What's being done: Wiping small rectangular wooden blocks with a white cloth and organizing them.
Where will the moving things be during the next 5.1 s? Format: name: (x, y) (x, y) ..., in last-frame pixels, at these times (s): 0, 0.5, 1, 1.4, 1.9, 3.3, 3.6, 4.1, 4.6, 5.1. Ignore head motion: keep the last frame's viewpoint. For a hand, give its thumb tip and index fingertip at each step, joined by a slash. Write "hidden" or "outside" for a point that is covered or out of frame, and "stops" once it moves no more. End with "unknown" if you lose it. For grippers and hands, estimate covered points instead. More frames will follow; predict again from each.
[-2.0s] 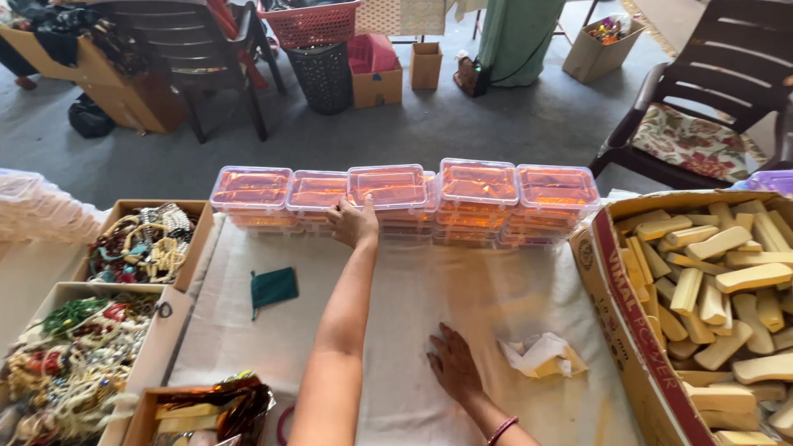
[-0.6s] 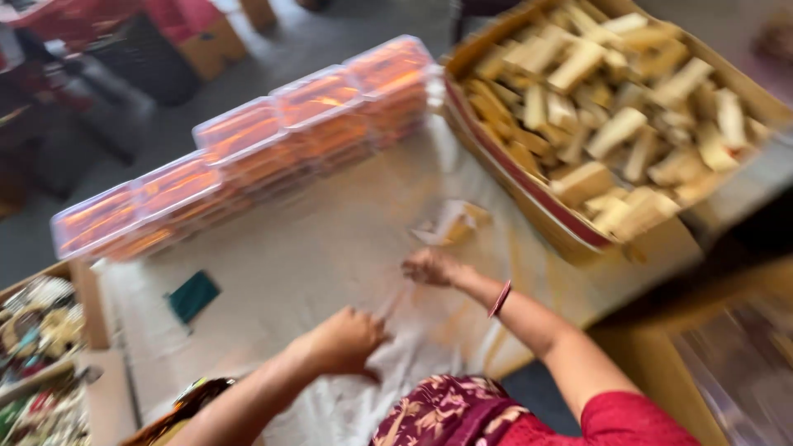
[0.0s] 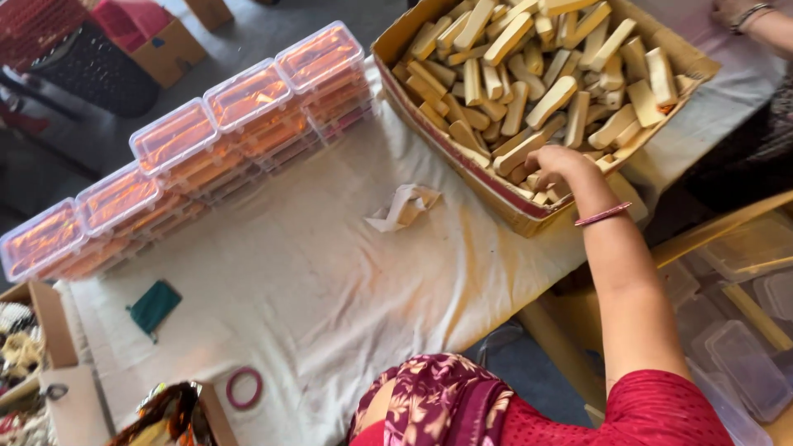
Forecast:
white cloth: (404, 207) (404, 207) (404, 207) (404, 207) (404, 207) (404, 207) (404, 207) (361, 259) (291, 319) (311, 316)
small wooden block: hidden hidden hidden hidden hidden (457, 193) (358, 277) (334, 287) stops
small wooden block: hidden hidden hidden hidden hidden (473, 181) (370, 267) (347, 283) (316, 305) (316, 305)
right hand: (542, 188)/(531, 168) (583, 91)/(581, 99) (577, 156)/(601, 147) (617, 113)/(624, 115) (578, 153)/(578, 148) (471, 193)/(475, 180) (370, 254)/(378, 234) (384, 256)/(380, 248) (335, 328)/(327, 296) (349, 291)/(339, 288)

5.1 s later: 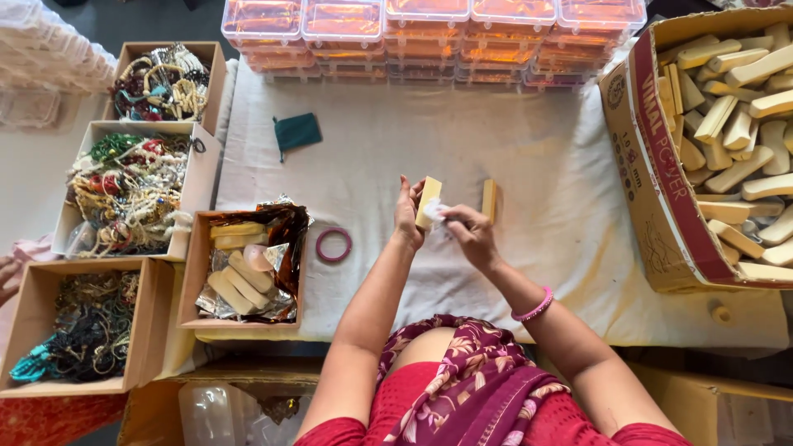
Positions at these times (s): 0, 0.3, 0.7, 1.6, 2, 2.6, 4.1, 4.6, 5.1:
white cloth: (436, 212) (436, 183) (459, 197) (462, 193) (437, 200) (454, 190) (418, 217) (424, 222) (466, 201)
small wooden block: (428, 202) (431, 210) (436, 220) (454, 234) (447, 227) (438, 217) (437, 200) (439, 207) (448, 221)
left hand: (403, 178)/(432, 179) (408, 183)/(443, 185) (435, 202)/(442, 200) (451, 205)/(461, 202) (431, 200)/(445, 193) (433, 199)/(440, 196) (411, 195)/(430, 189) (427, 205)/(439, 201) (443, 204)/(452, 197)
right hand: (452, 216)/(444, 208) (433, 215)/(433, 191) (466, 188)/(459, 190) (467, 194)/(467, 181) (437, 211)/(440, 189) (454, 200)/(453, 183) (428, 232)/(426, 210) (435, 232)/(433, 210) (466, 209)/(467, 191)

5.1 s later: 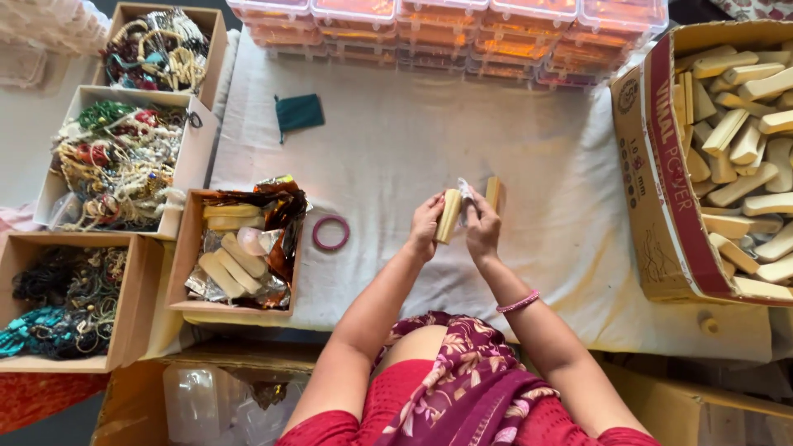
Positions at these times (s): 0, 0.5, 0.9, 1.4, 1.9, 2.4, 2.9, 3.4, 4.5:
white cloth: (467, 196) (449, 212) (476, 207) (442, 192) (420, 225) (424, 220) (454, 180) (486, 205) (439, 204)
small wooden block: (447, 216) (435, 190) (444, 224) (448, 218) (453, 212) (453, 212) (451, 212) (449, 212) (443, 185)
small wooden block: (493, 195) (493, 195) (475, 192) (432, 223) (432, 191) (434, 194) (444, 222) (470, 204) hidden
left hand: (442, 199)/(451, 192) (430, 189)/(432, 185) (441, 208)/(439, 203) (433, 198)/(440, 189) (398, 179)/(436, 175) (408, 181)/(433, 178) (439, 192)/(455, 195) (448, 214)/(445, 198) (428, 190)/(445, 195)
right hand: (465, 205)/(467, 187) (443, 215)/(442, 203) (466, 213)/(479, 197) (430, 225)/(439, 192) (425, 241)/(428, 206) (434, 227)/(430, 210) (451, 193)/(453, 176) (478, 208)/(483, 206) (453, 204)/(451, 195)

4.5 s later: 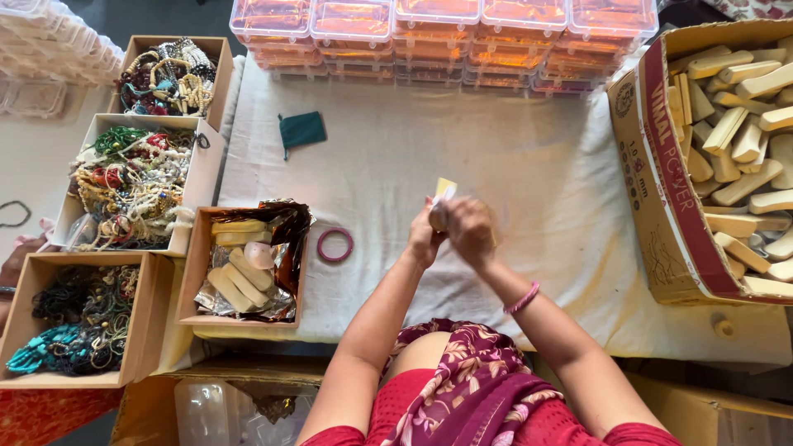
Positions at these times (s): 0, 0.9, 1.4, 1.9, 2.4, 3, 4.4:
white cloth: (440, 211) (460, 194) (455, 196) (444, 192) (440, 200) (415, 251) (402, 260)
small wooden block: (444, 192) (448, 209) (435, 212) hidden hidden (420, 220) (410, 235)
left hand: (429, 197)/(447, 202) (443, 204)/(449, 201) (443, 211)/(443, 195) (419, 193)/(452, 202) (431, 201)/(448, 200) (410, 206)/(414, 197) (386, 213)/(417, 216)
right hand: (454, 210)/(452, 202) (461, 202)/(457, 187) (456, 200)/(454, 190) (439, 224)/(435, 209) (437, 232)/(438, 205) (436, 246)/(430, 242) (412, 279)/(400, 267)

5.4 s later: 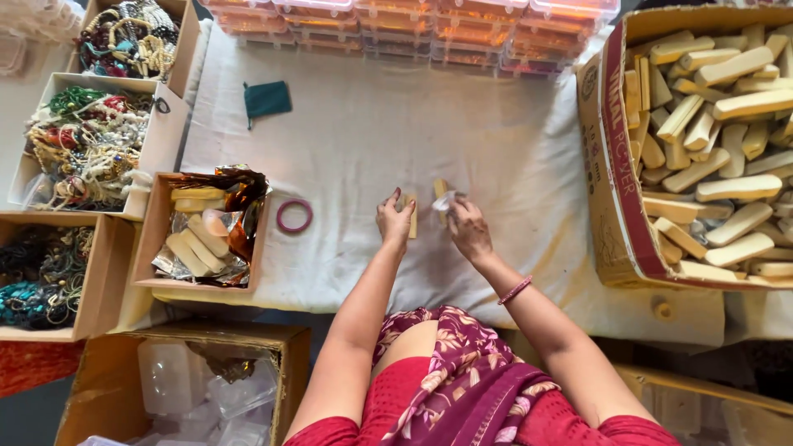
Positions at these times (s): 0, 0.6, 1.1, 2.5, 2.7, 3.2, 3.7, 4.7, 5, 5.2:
white cloth: (447, 203) (407, 176) (388, 184) (425, 208) (410, 193) (422, 167) (434, 170) (434, 159) (421, 164) (433, 175)
small wooden block: (410, 217) hidden hidden hidden hidden (394, 194) (397, 195) (407, 188) (413, 212) (423, 201)
small wooden block: (441, 193) (399, 204) (387, 175) (401, 198) (404, 177) (406, 195) (408, 215) stops
left hand: (412, 199)/(397, 186) (382, 174)/(404, 166) (369, 167)/(405, 165) (410, 185)/(416, 183) (393, 179)/(424, 181) (409, 183)/(429, 187) (402, 212)/(395, 179) (405, 177)/(417, 174) (407, 178)/(427, 189) (433, 204)/(434, 196)
right hand: (443, 219)/(444, 204) (396, 220)/(404, 186) (385, 222)/(395, 188) (421, 212)/(423, 206) (401, 220)/(409, 196) (414, 190)/(419, 172) (431, 187)/(429, 178) (438, 169)/(432, 168) (415, 188)/(417, 177) (439, 176)/(433, 179)

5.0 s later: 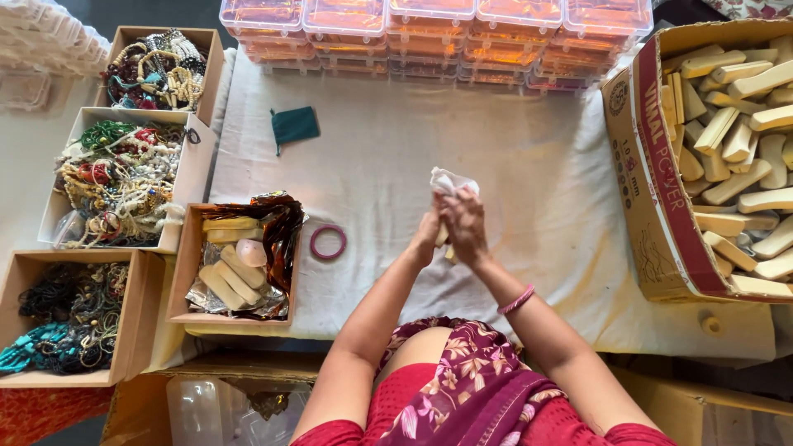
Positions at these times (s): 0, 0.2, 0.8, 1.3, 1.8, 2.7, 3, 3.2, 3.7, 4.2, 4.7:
white cloth: (452, 185) (461, 193) (468, 178) (451, 192) (470, 219) (460, 193) (458, 197) (462, 207) (461, 189) (452, 185) (452, 189)
small wooden block: (442, 232) (455, 222) (445, 232) (450, 234) (435, 204) (435, 204) hidden hidden hidden hidden hidden
small wooden block: (451, 251) (451, 251) (451, 251) (451, 251) (458, 245) (438, 232) (432, 216) (435, 203) (446, 213) hidden hidden
left hand: (434, 198)/(453, 207) (464, 224)/(463, 215) (446, 207)/(457, 205) (454, 215)/(462, 212) (457, 218)/(451, 209) (435, 208)/(446, 202) (431, 206)/(433, 195) (439, 214)/(430, 188) (439, 203)/(447, 193) (436, 203)/(452, 191) (435, 209)/(447, 193)
right hand: (448, 209)/(448, 198) (467, 195)/(460, 197) (447, 209)/(457, 181) (467, 195)/(458, 198) (459, 223)/(462, 214) (440, 223)/(450, 198) (443, 217)/(442, 206) (460, 215)/(467, 204) (449, 218)/(454, 197) (433, 222)/(444, 185) (444, 215)/(449, 188)

